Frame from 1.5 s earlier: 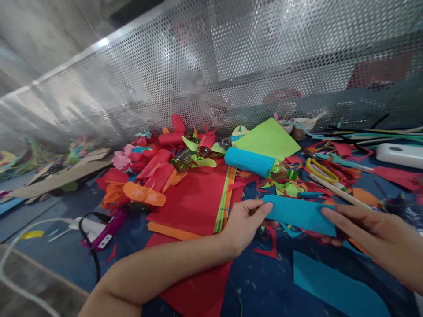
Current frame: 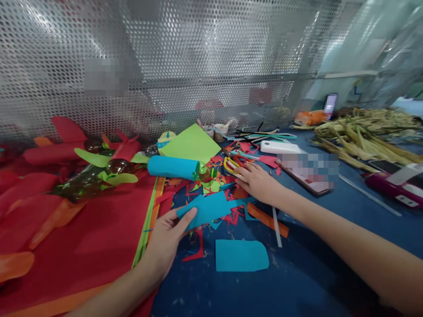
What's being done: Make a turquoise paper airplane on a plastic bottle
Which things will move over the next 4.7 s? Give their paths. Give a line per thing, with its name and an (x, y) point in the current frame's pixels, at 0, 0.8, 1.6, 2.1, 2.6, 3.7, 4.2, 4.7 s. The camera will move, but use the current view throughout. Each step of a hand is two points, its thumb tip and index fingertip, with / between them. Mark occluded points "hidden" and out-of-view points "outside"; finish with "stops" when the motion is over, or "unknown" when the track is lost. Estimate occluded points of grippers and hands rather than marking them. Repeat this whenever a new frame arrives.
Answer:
turquoise rectangular paper piece: (204, 210) (196, 204) (196, 204) (197, 204) (188, 195) (181, 196) stops
scissors with yellow and red handles: (231, 165) (248, 155) (237, 185) (240, 175) (252, 175) (233, 225) (232, 226) (230, 222)
left hand: (200, 207)/(200, 206) (198, 207)/(192, 202) (194, 206)/(191, 201) (197, 205)/(191, 200) (188, 194)/(184, 192) (176, 195)/(178, 186) (176, 196)/(179, 190) (175, 196)/(178, 190)
right hand: (237, 179)/(234, 173) (254, 154)/(244, 166) (246, 201)/(247, 187) (242, 178)/(244, 178) (256, 183)/(246, 194) (231, 276)/(228, 236) (232, 266)/(244, 241) (230, 255)/(243, 240)

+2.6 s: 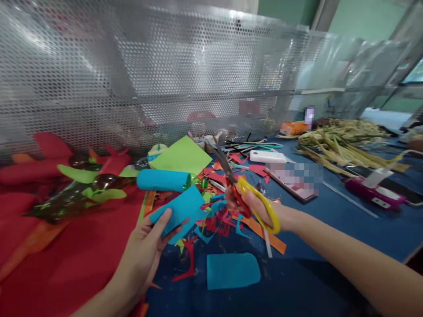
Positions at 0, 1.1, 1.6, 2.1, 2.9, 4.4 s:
turquoise rectangular paper piece: (178, 210) (170, 211) (172, 212) (171, 212) (173, 216) (183, 219)
scissors with yellow and red handles: (239, 187) (217, 243) (216, 244) (215, 239) (213, 238) (223, 191)
turquoise paper wing with rounded end: (233, 270) (233, 270) (233, 270) (233, 270) (233, 270) (227, 225)
left hand: (177, 208)/(175, 206) (165, 211)/(168, 201) (165, 212)/(169, 205) (164, 212)/(168, 205) (171, 214)/(173, 208) (183, 215)/(183, 210)
right hand: (241, 195)/(235, 205) (216, 292)/(219, 251) (218, 281)/(234, 255) (218, 270)/(234, 253) (216, 271)/(233, 249) (228, 215)/(223, 208)

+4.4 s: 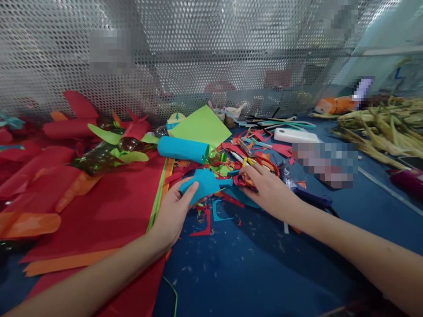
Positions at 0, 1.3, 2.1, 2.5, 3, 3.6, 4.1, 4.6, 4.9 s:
turquoise rectangular paper piece: (201, 185) (245, 280) (244, 283) (230, 234) (236, 213) (238, 219) (233, 219) stops
scissors with yellow and red handles: (246, 162) (254, 166) stops
turquoise paper wing with rounded end: (243, 196) (225, 219) (219, 198) (215, 186) stops
left hand: (202, 181)/(201, 177) (236, 270)/(249, 267) (238, 270)/(248, 265) (229, 224)/(231, 218) (208, 196)/(210, 176) (230, 231)/(233, 230) (230, 233)/(235, 234) stops
right hand: (244, 188)/(240, 181) (247, 197)/(245, 201) (243, 184)/(232, 179) (234, 200)/(228, 194) (244, 205)/(234, 204) (239, 210)/(231, 212) (247, 230)/(245, 234) (250, 223)/(246, 230) (248, 222)/(244, 221)

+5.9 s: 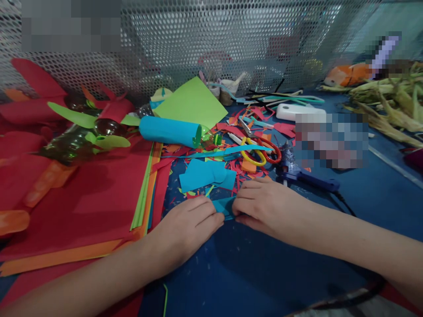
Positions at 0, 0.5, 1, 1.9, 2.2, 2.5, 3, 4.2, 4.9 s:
right hand: (237, 219)/(240, 218) (238, 215)/(240, 219) (242, 213)/(241, 216) (233, 221)/(233, 225) (233, 219)/(232, 224) (237, 219)/(238, 224) (239, 216)/(240, 221) (241, 215)/(242, 220) (246, 215)/(247, 219)

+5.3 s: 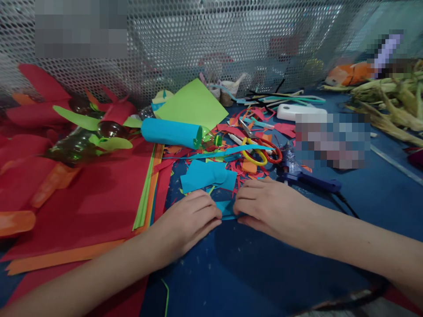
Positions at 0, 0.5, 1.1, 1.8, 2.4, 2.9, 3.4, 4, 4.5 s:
right hand: (241, 219)/(242, 219) (242, 222)/(243, 228) (245, 220)/(243, 226) (246, 215)/(242, 222) (245, 215)/(246, 219) (242, 218)/(243, 223) (244, 215)/(244, 221) stops

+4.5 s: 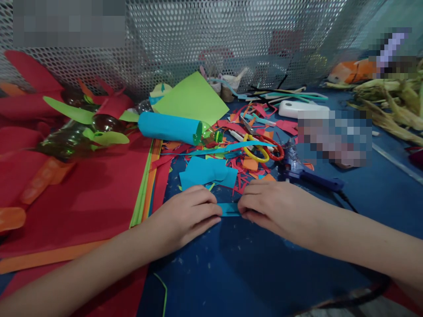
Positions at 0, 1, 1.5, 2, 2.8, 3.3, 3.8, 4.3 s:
turquoise rectangular paper piece: (229, 210) (230, 208) (230, 207) (234, 207) (233, 206) (234, 206) (225, 215) (219, 196)
left hand: (219, 218)/(223, 219) (218, 215)/(223, 215) (215, 215)/(223, 213) (218, 213)/(227, 210) (218, 214)/(228, 209) (217, 214)/(226, 208) (208, 249)/(222, 234) (211, 200)/(208, 180)
right hand: (245, 211)/(246, 218) (247, 210)/(249, 215) (249, 210)/(251, 216) (246, 207)/(246, 213) (246, 206)/(245, 212) (244, 206)/(242, 209) (237, 230)/(230, 219) (231, 208)/(230, 205)

